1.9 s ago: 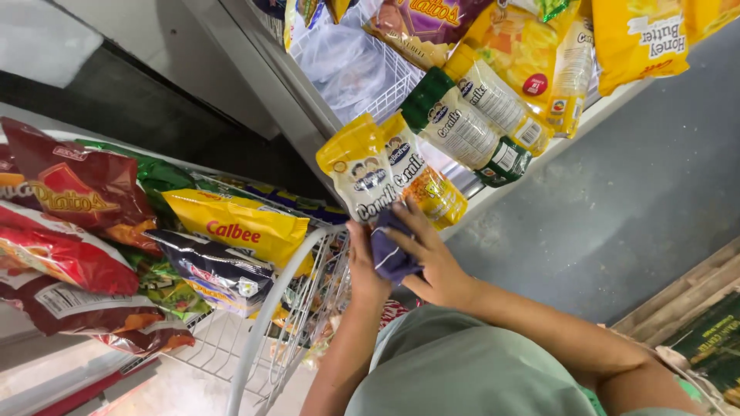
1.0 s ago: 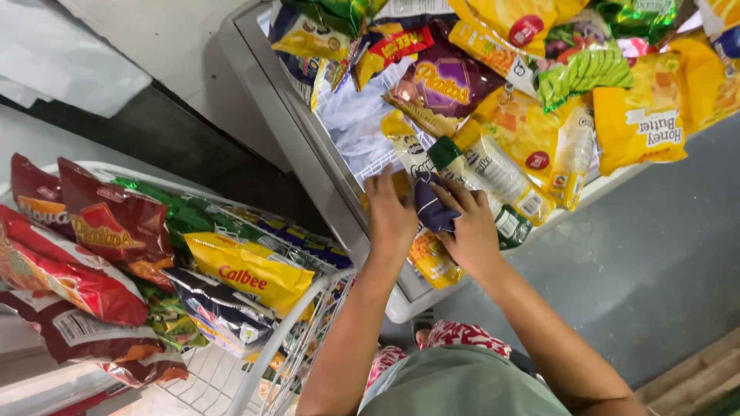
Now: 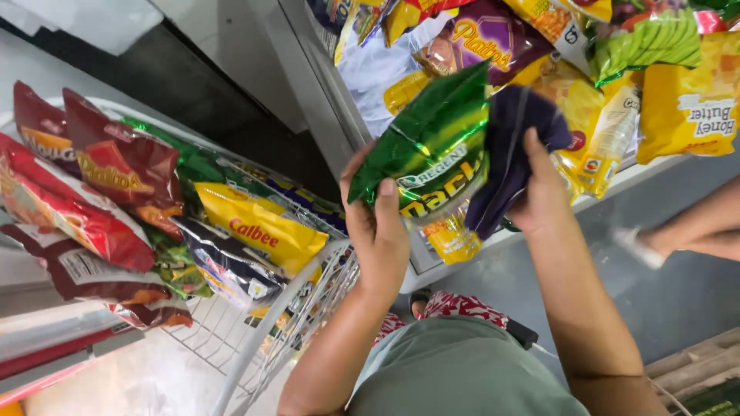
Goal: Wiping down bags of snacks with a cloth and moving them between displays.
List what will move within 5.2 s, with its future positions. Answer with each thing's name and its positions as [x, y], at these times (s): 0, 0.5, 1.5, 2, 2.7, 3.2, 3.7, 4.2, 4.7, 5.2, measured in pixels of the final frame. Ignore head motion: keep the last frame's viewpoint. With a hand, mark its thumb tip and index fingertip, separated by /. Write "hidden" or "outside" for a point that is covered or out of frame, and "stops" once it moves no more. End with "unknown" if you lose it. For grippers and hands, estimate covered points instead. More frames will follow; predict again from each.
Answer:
navy striped cloth: [515, 150] [513, 210] [394, 286] [414, 234] [429, 220] [437, 210] [413, 214] [396, 256] [401, 250] [421, 219]
green Snacku bag: [428, 148] [408, 237] [394, 222] [409, 282] [410, 271] [420, 263] [407, 263] [403, 217] [395, 262] [405, 261]
left hand: [385, 182]/[363, 157] [395, 241]/[383, 226] [384, 257]/[384, 243] [406, 290]/[392, 261] [402, 275]/[389, 251] [401, 243]/[396, 231] [391, 244]/[395, 233] [388, 247]/[391, 236] [391, 251]/[383, 239] [392, 242]/[379, 230]
right hand: [526, 133]/[507, 136] [476, 224]/[491, 206] [390, 318]/[377, 275] [412, 271]/[406, 230] [432, 268]/[415, 218] [429, 245]/[426, 199] [412, 261]/[408, 210] [395, 295]/[381, 243] [411, 286]/[389, 242] [412, 262]/[404, 218]

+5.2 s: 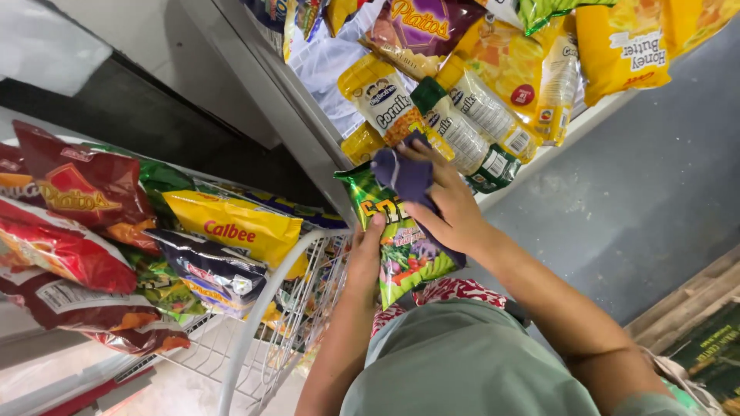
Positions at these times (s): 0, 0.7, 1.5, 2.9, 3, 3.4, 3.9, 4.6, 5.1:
navy striped cloth: [407, 177] [449, 278] [372, 182] [389, 229] [419, 189] [372, 187] [412, 232] [394, 168] [393, 189]
green Snacku bag: [399, 231] [398, 202] [364, 212] [342, 162] [337, 165] [350, 173] [374, 179] [385, 221] [403, 257]
left hand: [383, 212]/[370, 207] [356, 199]/[356, 197] [347, 205]/[373, 196] [301, 185]/[339, 165] [303, 186]/[341, 169] [346, 199]/[373, 203] [333, 192]/[358, 197] [350, 207]/[385, 205] [387, 225]/[394, 215]
right hand: [404, 220]/[390, 179] [431, 217]/[424, 205] [374, 215]/[359, 175] [400, 225]/[381, 209] [437, 167]/[425, 163] [383, 225]/[357, 175] [417, 287]/[385, 257] [410, 217]/[382, 168] [386, 235]/[368, 189]

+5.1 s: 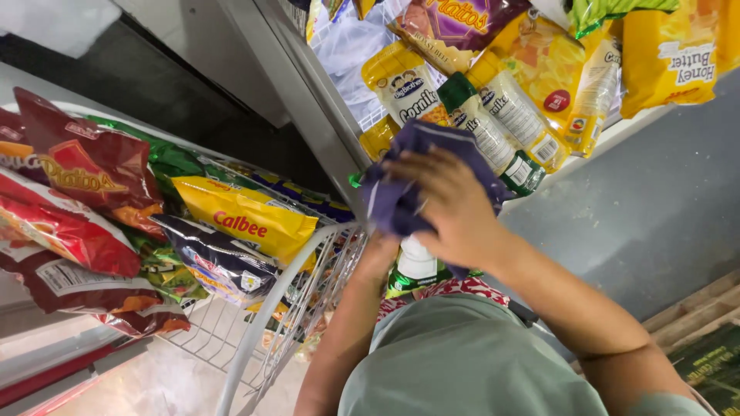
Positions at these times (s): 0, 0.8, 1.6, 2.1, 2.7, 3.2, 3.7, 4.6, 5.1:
navy striped cloth: [419, 179] [510, 137] [158, 281] [233, 246] [226, 270] [408, 127] [473, 158] [477, 100] [469, 100]
green Snacku bag: [410, 248] [458, 169] [100, 326] [248, 300] [240, 293] [192, 308] stops
yellow Corniks pouch: hidden hidden hidden hidden hidden outside outside [372, 73] [367, 78]
left hand: [398, 214]/[405, 204] [491, 239]/[421, 145] [198, 344]/[45, 332] [305, 342]/[214, 301] [291, 331]/[211, 294] [240, 43]/outside outside [443, 119]/[411, 148] outside/[411, 6]
right hand: [407, 226]/[391, 176] [500, 178]/[498, 169] [116, 324]/[130, 260] [264, 260]/[266, 246] [259, 289]/[263, 263] [394, 97]/[394, 78] [463, 130]/[462, 123] [468, 63]/[487, 45] [476, 56]/[478, 40]

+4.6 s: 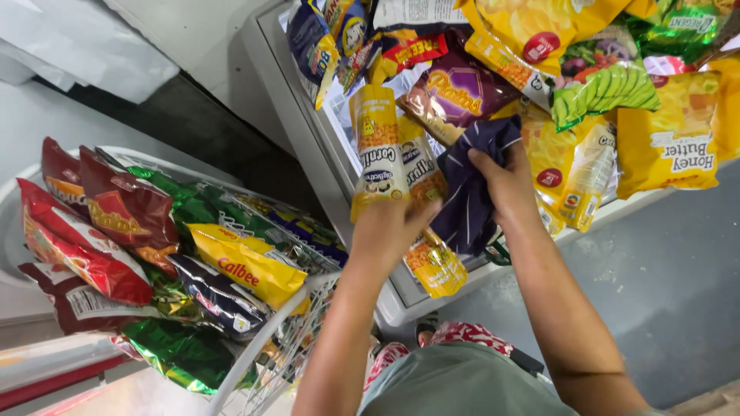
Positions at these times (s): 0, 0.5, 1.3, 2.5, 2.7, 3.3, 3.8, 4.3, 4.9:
navy striped cloth: [474, 185] [467, 184] [479, 200] [404, 307] [413, 284] [404, 275] [388, 296] [407, 257] [411, 267]
yellow Corniks pouch: [379, 153] [341, 210] stops
purple Piattos bag: [456, 92] [456, 92] [463, 87] [369, 299] [379, 338] [368, 318] [388, 250] [371, 311] [369, 296]
red and yellow snack bag: [409, 54] [417, 55] hidden [371, 108] stops
left hand: [438, 203]/[409, 222] [451, 78]/[425, 91] [446, 46]/[430, 59] [375, 275]/[364, 263] [361, 306]/[371, 268] [341, 289]/[380, 275] [349, 278]/[378, 260] [341, 271]/[383, 252] [349, 279]/[368, 253]
right hand: [466, 153]/[487, 137] [475, 148]/[480, 132] [492, 167]/[492, 152] [415, 331]/[423, 288] [394, 324]/[397, 274] [385, 319]/[386, 270] [373, 324]/[354, 282] [404, 265]/[423, 236] [401, 272]/[406, 221]

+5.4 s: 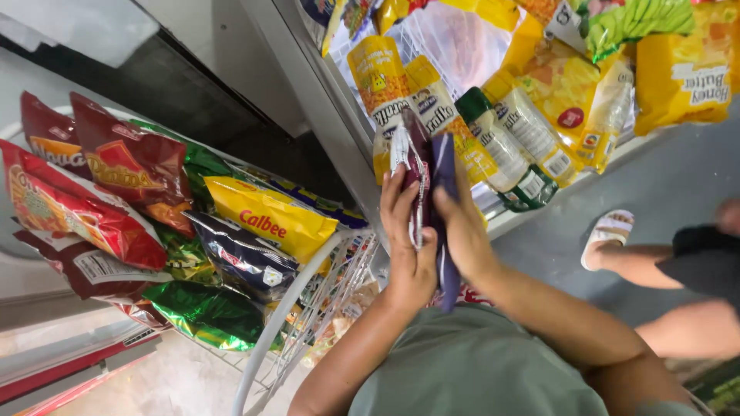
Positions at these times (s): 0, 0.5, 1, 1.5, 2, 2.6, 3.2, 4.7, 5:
navy striped cloth: [446, 208] [434, 150] [424, 177] [427, 185] [421, 153] [421, 151] [435, 176] [445, 183] [430, 160]
purple Piattos bag: [413, 173] [413, 197] [400, 208] [382, 190] [402, 213] [406, 215] [395, 205] [395, 196] [407, 220]
left hand: [427, 227]/[418, 185] [385, 210]/[392, 174] [356, 210]/[376, 178] [327, 206]/[353, 171] [363, 215]/[385, 185] [362, 222]/[377, 194] [337, 212]/[363, 178] [335, 198]/[369, 167] [362, 203]/[394, 188]
right hand: [434, 185]/[445, 150] [416, 150]/[417, 114] [428, 217]/[415, 183] [421, 239]/[409, 208] [429, 203]/[414, 168] [429, 207]/[415, 182] [430, 231]/[417, 203] [437, 236]/[430, 206] [429, 209]/[416, 176]

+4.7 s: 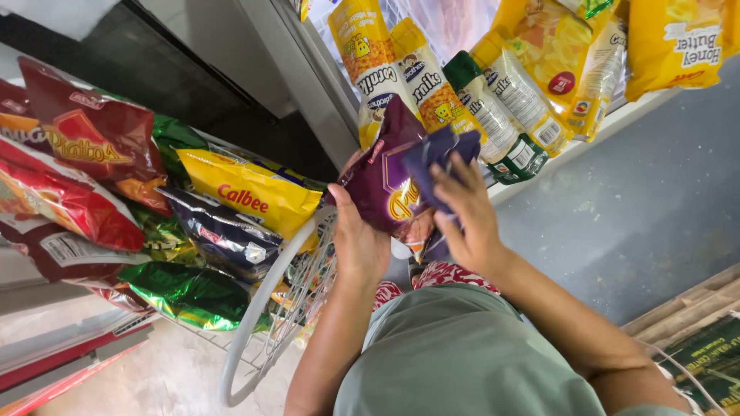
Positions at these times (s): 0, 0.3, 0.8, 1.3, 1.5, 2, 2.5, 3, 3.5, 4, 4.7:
navy striped cloth: [441, 165] [424, 141] [399, 188] [442, 160] [477, 214] [426, 221] [447, 154] [404, 196] [428, 140] [405, 213] [408, 163]
purple Piattos bag: [388, 179] [401, 204] [405, 145] [401, 186] [408, 187] [390, 143] [417, 194] [430, 151] [414, 195] [414, 154] [402, 206]
left hand: [327, 182]/[361, 150] [355, 187]/[388, 172] [345, 196]/[368, 164] [329, 182]/[369, 155] [334, 169]/[372, 137] [370, 168]/[373, 167] [393, 177]/[382, 160] [382, 185]/[403, 192] [384, 162]/[403, 165] [358, 178]/[407, 185] [373, 188]/[396, 198]
right hand: [432, 220]/[425, 189] [424, 192]/[410, 158] [399, 234]/[380, 209] [437, 193]/[435, 147] [452, 221]/[453, 152] [443, 244]/[429, 211] [439, 179]/[439, 136] [431, 232]/[402, 177] [424, 166]/[415, 128] [433, 248]/[408, 205] [422, 202]/[402, 164]

